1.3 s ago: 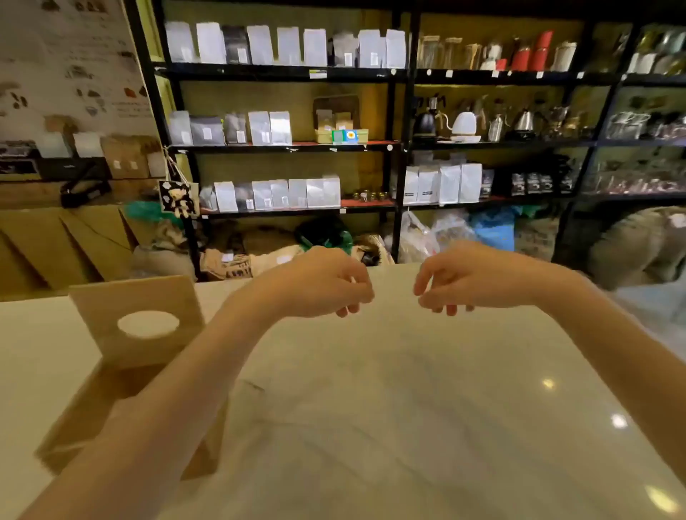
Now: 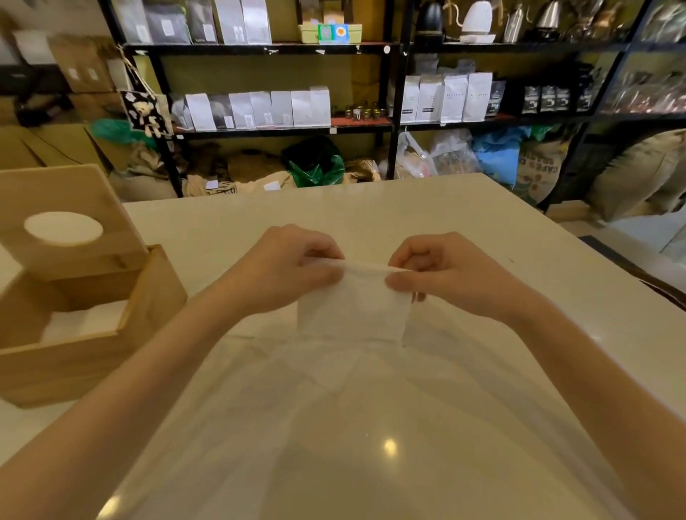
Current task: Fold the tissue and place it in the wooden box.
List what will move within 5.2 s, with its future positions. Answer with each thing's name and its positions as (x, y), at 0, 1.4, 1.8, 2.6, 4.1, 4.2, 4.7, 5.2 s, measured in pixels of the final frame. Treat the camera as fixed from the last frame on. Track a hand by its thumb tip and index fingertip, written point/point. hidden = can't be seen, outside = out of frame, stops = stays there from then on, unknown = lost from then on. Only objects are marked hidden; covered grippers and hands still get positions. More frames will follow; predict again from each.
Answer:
white folded tissue: (354, 303) (264, 441) (264, 441) (264, 441) hidden hidden hidden hidden
white folded tissue: hidden hidden (286, 309) (275, 293) (253, 437) (255, 436) (254, 445) (254, 445)
white folded tissue: hidden (284, 352) (284, 352) (284, 352) (284, 352) (284, 352) (284, 352) (322, 346)
left hand: (345, 264)/(351, 267) (267, 281)/(269, 250) (252, 305)/(253, 293) (241, 269)/(248, 267) (217, 388)/(227, 386) (218, 388)/(231, 376) (284, 300)/(296, 297) (314, 295)/(316, 292)
right hand: (387, 278)/(386, 280) (290, 277)/(290, 261) (296, 286)/(304, 274) (301, 267)/(300, 271) (307, 383)/(299, 397) (311, 385)/(301, 395) (355, 320)/(356, 318) (362, 323)/(359, 322)

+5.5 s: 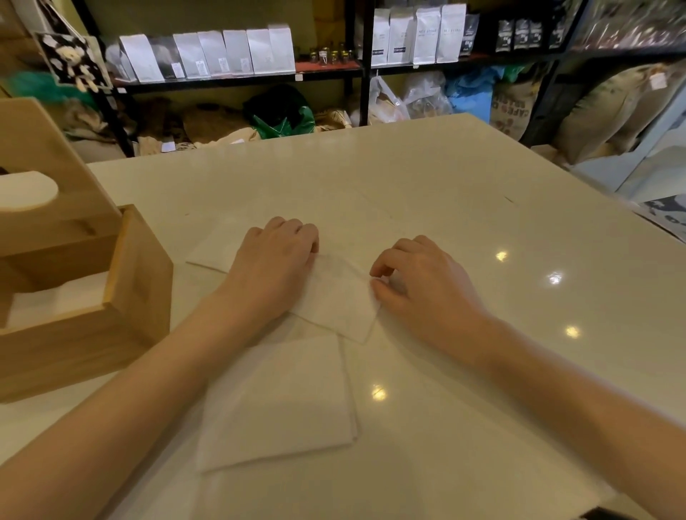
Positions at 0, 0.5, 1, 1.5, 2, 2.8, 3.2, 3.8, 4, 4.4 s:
white folded tissue: (340, 297) (294, 272) (261, 353) (284, 378) (294, 382) (298, 392) (292, 400) stops
white folded tissue: (217, 247) (217, 247) (217, 247) (217, 247) (217, 247) (217, 247) (217, 247) (247, 243) (246, 243) (258, 240)
left hand: (312, 243)/(311, 245) (262, 218)/(275, 195) (211, 305)/(223, 280) (231, 345)/(241, 333) (227, 355)/(241, 349) (243, 368)/(246, 330) (265, 244)/(270, 237) (242, 215)/(248, 207) (241, 221)/(244, 211) (245, 216)/(246, 212)
right hand: (377, 271)/(370, 273) (349, 208)/(339, 218) (310, 285)/(311, 292) (324, 341)/(320, 348) (320, 337)/(323, 356) (325, 353)/(320, 337) (300, 250)/(301, 243) (283, 222)/(290, 219) (290, 228)/(296, 229) (291, 215)/(293, 217)

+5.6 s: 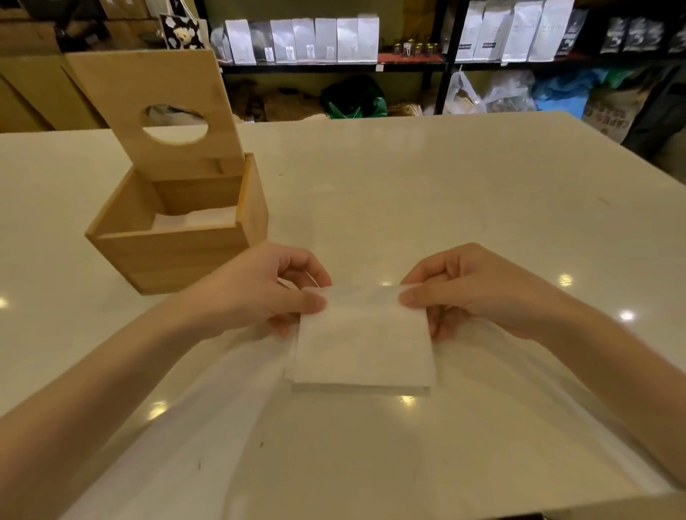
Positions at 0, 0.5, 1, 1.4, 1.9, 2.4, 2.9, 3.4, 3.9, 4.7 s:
white folded tissue: (363, 336) (355, 339) (353, 338) (341, 327) (138, 219) (171, 193) (189, 206) (200, 221) (186, 213) (201, 223)
left hand: (328, 303)/(332, 293) (331, 302)/(335, 274) (331, 303)/(338, 283) (313, 293)/(311, 300) (137, 205)/(139, 196) (143, 170)/(133, 171) (161, 189)/(150, 190) (167, 203)/(166, 205) (171, 198)/(178, 193) (162, 240)/(164, 228)
right hand: (399, 305)/(397, 310) (393, 303)/(393, 286) (400, 318)/(391, 305) (385, 301)/(378, 301) (242, 215)/(245, 198) (218, 158)/(217, 160) (232, 171)/(235, 181) (241, 174)/(241, 183) (200, 175)/(208, 178) (224, 202)/(240, 223)

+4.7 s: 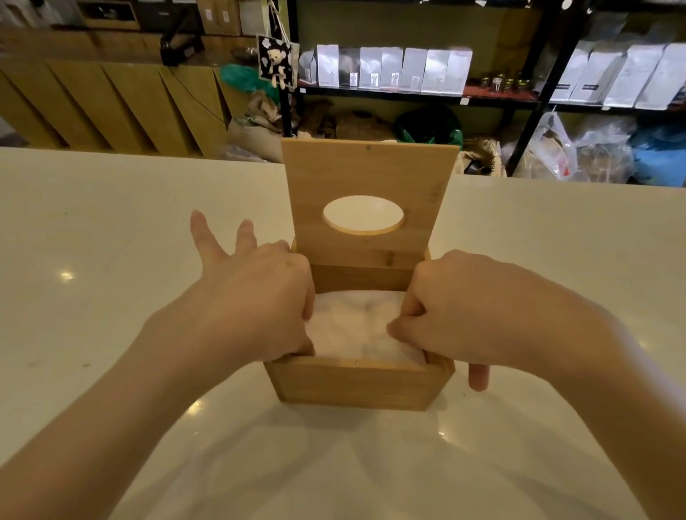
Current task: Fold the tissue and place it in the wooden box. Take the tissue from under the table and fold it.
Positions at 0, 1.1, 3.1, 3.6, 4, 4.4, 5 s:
white folded tissue: (358, 326) (383, 346) stops
stack of white tissues: hidden hidden (364, 483) outside outside outside hidden
stack of white tissues: hidden hidden (409, 489) (412, 498) outside outside outside
left hand: (305, 334)/(302, 313) (458, 363)/(435, 261) unknown
right hand: (396, 310)/(410, 338) (516, 376)/(508, 292) unknown

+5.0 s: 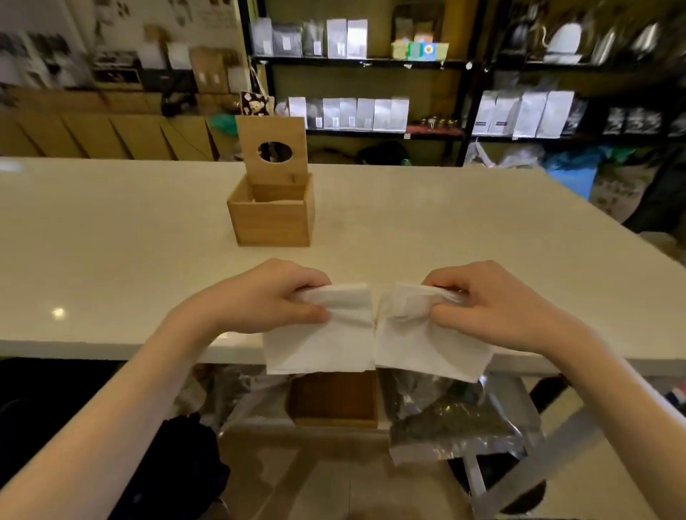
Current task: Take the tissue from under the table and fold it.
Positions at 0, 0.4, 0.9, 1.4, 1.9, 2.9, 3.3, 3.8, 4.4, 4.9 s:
stack of white tissues: (322, 330) (317, 270) (319, 249) (321, 241) stops
stack of white tissues: (429, 332) (400, 276) (390, 263) (386, 249) (386, 249) (394, 260) (393, 211) (334, 208) (313, 240) (309, 232)
left hand: (338, 312)/(334, 313) (329, 258)/(324, 260) (330, 241)/(344, 222) (323, 236)/(328, 237) (366, 228)/(374, 216) (381, 253)/(379, 251) (382, 210)/(382, 207) (306, 193)/(316, 190) (294, 237)/(291, 222) (297, 251)/(305, 249)
right hand: (429, 306)/(421, 315) (393, 249)/(393, 261) (385, 247)/(373, 238) (358, 230)/(346, 212) (390, 246)/(382, 224) (403, 259)/(402, 247) (403, 200)/(399, 197) (358, 199)/(348, 200) (340, 238)/(337, 227) (321, 264)/(327, 253)

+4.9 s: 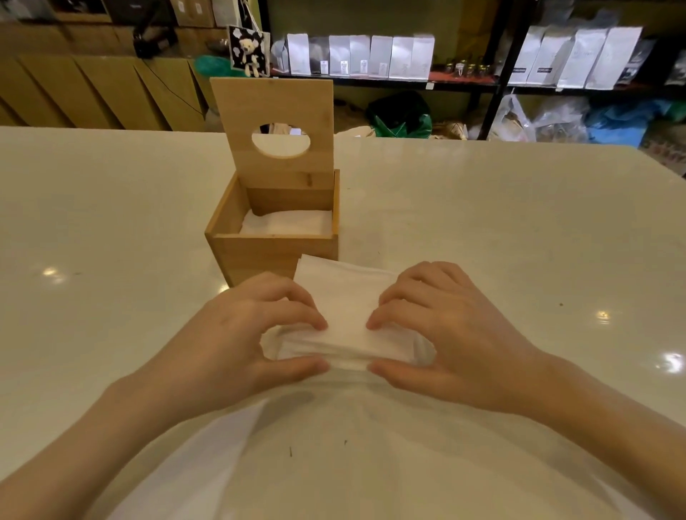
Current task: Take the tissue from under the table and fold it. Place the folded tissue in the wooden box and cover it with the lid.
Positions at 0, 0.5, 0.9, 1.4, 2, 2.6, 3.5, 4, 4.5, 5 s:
stack of white tissues: (348, 378) (348, 378) (348, 378) (346, 384) (349, 383) (357, 349) (267, 223) (284, 237) (282, 246) hidden
stack of white tissues: (348, 311) (345, 314) (344, 318) (346, 324) (351, 330) (350, 293) (269, 172) (281, 201) (281, 215) (282, 209)
left hand: (335, 368)/(341, 334) (316, 357)/(319, 358) (322, 349)/(324, 356) (329, 335)/(307, 282) (335, 352)/(330, 302) (324, 326)/(315, 258) (250, 168)/(247, 179) (242, 200)/(248, 195) (252, 208)/(246, 220) (257, 193)/(250, 188)
right hand: (369, 363)/(373, 331) (379, 336)/(378, 337) (382, 340)/(380, 345) (382, 338)/(375, 274) (382, 346)/(374, 307) (405, 285)/(374, 272) (305, 167)/(308, 174) (308, 180)/(317, 188) (309, 187)/(325, 207) (308, 187)/(330, 186)

